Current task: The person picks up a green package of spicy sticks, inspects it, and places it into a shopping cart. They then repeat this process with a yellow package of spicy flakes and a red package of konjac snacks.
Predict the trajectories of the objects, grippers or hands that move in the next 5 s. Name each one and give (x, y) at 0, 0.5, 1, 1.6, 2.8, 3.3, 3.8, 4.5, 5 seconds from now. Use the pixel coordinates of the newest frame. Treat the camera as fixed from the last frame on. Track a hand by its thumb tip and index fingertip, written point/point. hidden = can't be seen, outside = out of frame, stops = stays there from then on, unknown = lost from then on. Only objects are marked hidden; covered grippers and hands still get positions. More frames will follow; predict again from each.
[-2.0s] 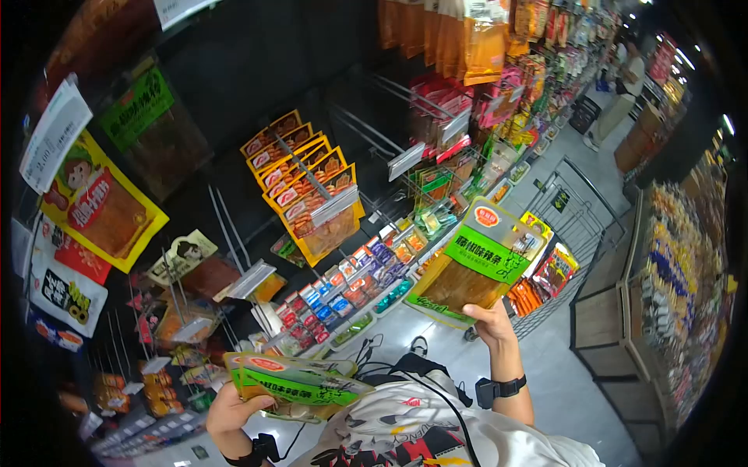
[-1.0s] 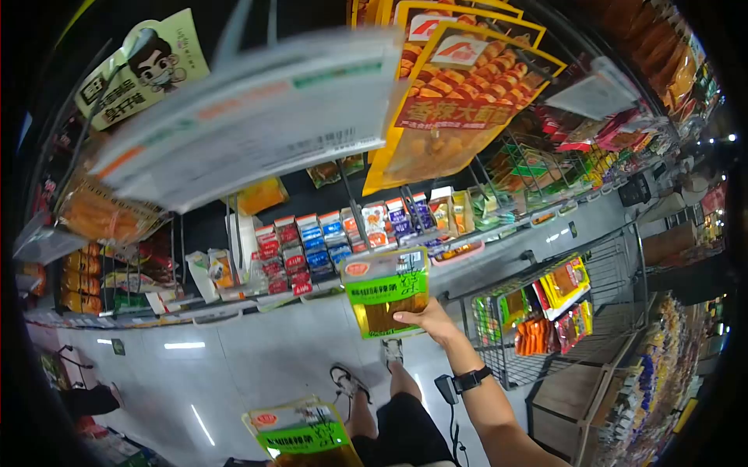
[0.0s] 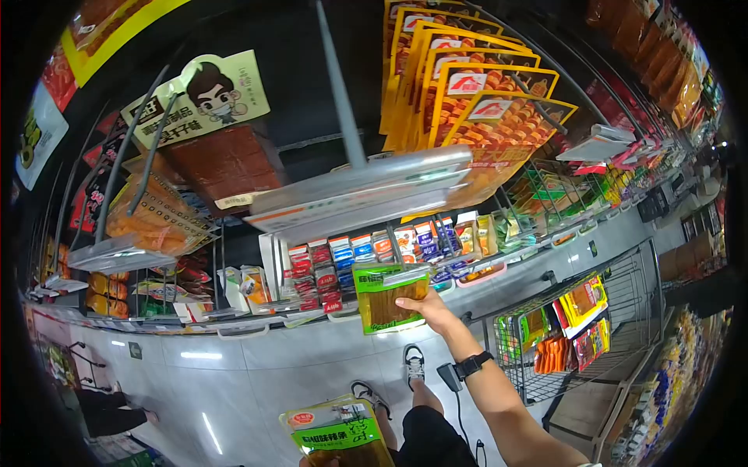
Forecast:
green spicy sticks package: (392, 297) (389, 304) (384, 311) (386, 307) (371, 219) stops
green spicy sticks package: (339, 437) (329, 443) (322, 436) (319, 441) outside outside (374, 423) (448, 376) hidden
green spicy sticks package: (339, 433) (332, 439) (327, 433) (323, 436) outside outside (287, 449) (306, 466) outside
left hand: (339, 462)/(334, 456) (330, 462)/(325, 456) (325, 464)/(320, 449) (322, 466)/(320, 455) outside outside outside/(334, 455) outside outside
right hand: (398, 302)/(399, 286) (399, 306)/(400, 292) (398, 316)/(399, 301) (418, 276)/(408, 277) (413, 448)/(397, 440) outside/(365, 448) (403, 439)/(392, 418) (471, 386)/(457, 360) outside/(588, 446)

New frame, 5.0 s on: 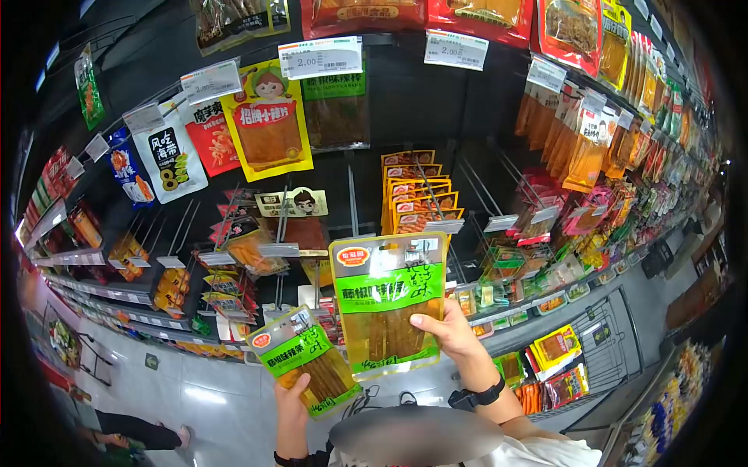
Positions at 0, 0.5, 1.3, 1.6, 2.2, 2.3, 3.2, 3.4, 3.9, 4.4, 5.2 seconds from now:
green spicy sticks package: (390, 302) (401, 313) (410, 335) (398, 320) (383, 312) (383, 314) (375, 278) stops
green spicy sticks package: (305, 363) (302, 366) (315, 363) (311, 375) (316, 379) (319, 380) (319, 379) (327, 369) (361, 358) (386, 354) (385, 322)
left hand: (308, 377)/(299, 362) (304, 381)/(296, 367) (317, 377)/(308, 368) (311, 390)/(299, 383) (316, 398)/(303, 391) (319, 399)/(306, 393) (324, 395)/(313, 388) (332, 381)/(325, 371) (361, 370)/(360, 360) (380, 359)/(382, 356) (379, 326)/(377, 323)
right hand: (413, 320)/(407, 306) (423, 324)/(417, 307) (419, 322)/(419, 325) (405, 312)/(403, 314) (395, 307)/(397, 300) (395, 307)/(396, 301) (405, 320)/(401, 322) (401, 344)/(395, 343) (377, 361)/(373, 354) (394, 354)/(392, 352) (392, 318)/(390, 314)

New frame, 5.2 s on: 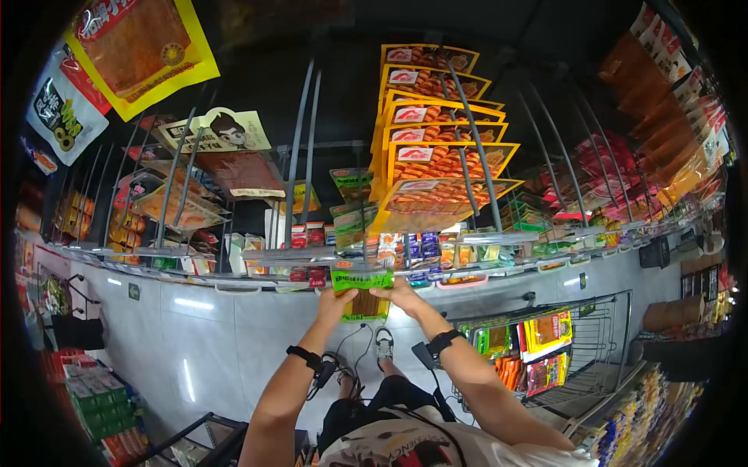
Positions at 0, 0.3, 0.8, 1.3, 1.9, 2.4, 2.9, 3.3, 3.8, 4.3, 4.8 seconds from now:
green spicy sticks package: (362, 293) (361, 286) (360, 235) stops
green spicy sticks package: hidden hidden hidden (497, 337) (497, 337) (496, 342) (497, 363) (463, 353) (339, 421) (325, 406) (351, 342)
left hand: (355, 293)/(353, 286) (354, 287)/(352, 279) (295, 378)/(298, 377) (296, 371)/(295, 371) (381, 401)/(378, 398) (407, 399)/(406, 394) (360, 414)/(361, 406) (358, 439)/(352, 422) (323, 443)/(322, 427) (311, 433)/(313, 418) (334, 351)/(337, 341)
right hand: (372, 291)/(370, 280) (371, 283)/(370, 276) (381, 279)/(385, 272) (495, 408)/(491, 402) (479, 349)/(476, 352) (495, 355)/(493, 358) (510, 367)/(511, 366) (478, 389)/(475, 384) (371, 433)/(382, 406) (343, 424)/(339, 413) (370, 350)/(365, 345)

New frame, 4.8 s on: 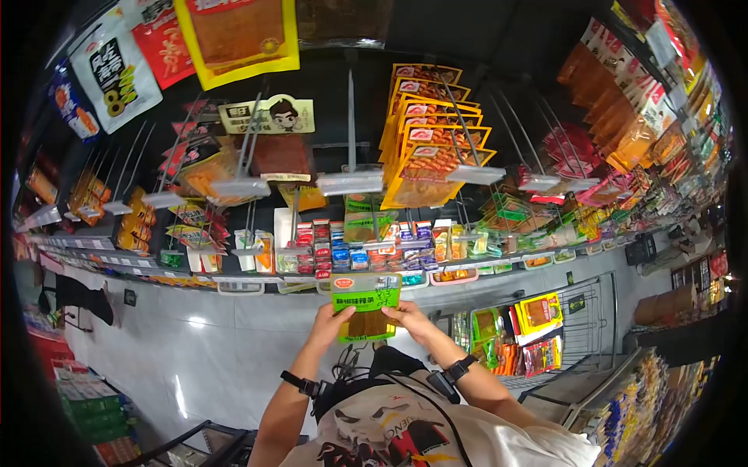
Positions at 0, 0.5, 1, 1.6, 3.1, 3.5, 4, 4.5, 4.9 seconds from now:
green spicy sticks package: (366, 306) (372, 273) (372, 266) (373, 266) (373, 248) (369, 225) stops
left hand: (353, 310)/(354, 304) (362, 266)/(361, 264) (361, 266)/(360, 263) (362, 257)/(357, 254) (359, 226)/(356, 239) (354, 223)/(353, 225) (330, 283)/(332, 285) (374, 342)/(368, 342) (408, 333)/(403, 330)
right hand: (384, 309)/(378, 307) (388, 266)/(383, 266) (388, 265)/(384, 265) (388, 261)/(384, 262) (387, 232)/(386, 235) (403, 258)/(401, 260) (485, 358)/(481, 360) (493, 363)/(490, 368) (489, 358)/(487, 361)

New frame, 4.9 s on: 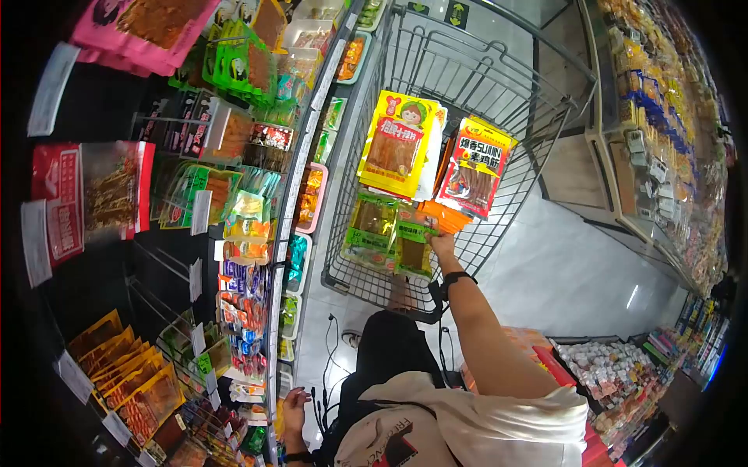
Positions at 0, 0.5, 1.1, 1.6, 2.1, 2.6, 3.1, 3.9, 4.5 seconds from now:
green spicy sticks package: (414, 245) (396, 265) (271, 398) (262, 436) (250, 428) (245, 399) (232, 386) (222, 370) (207, 362)
left hand: (303, 394)/(303, 389) outside/(252, 454) unknown
right hand: (426, 235)/(430, 236) (405, 268)/(409, 265) (270, 407)/(270, 398) (255, 444)/(253, 435) (236, 428)/(237, 423) (233, 399)/(237, 392) (219, 386)/(225, 385) (206, 374)/(213, 369) (356, 331)/(356, 330)

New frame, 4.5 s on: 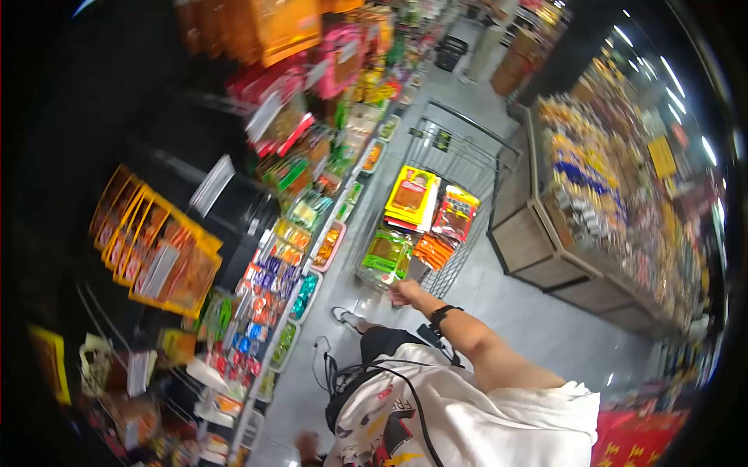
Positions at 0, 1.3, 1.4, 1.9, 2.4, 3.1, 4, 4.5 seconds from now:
green spicy sticks package: (386, 256) (389, 253) (389, 251) (387, 249) (388, 254) (395, 247) (252, 452) (258, 457)
left hand: (304, 425)/(300, 421) (319, 361)/(317, 359) (320, 368)/(317, 364) (323, 433)/(325, 432) (317, 384)/(317, 381) (310, 386)/(311, 382) (257, 454)/(241, 443) outside/(240, 456)
right hand: (387, 284)/(385, 288) (383, 272)/(386, 277) (381, 269)/(383, 273) (386, 268)/(386, 270) (389, 268)/(386, 270) (407, 235)/(407, 236) (263, 425)/(234, 397) (282, 444)/(280, 439)

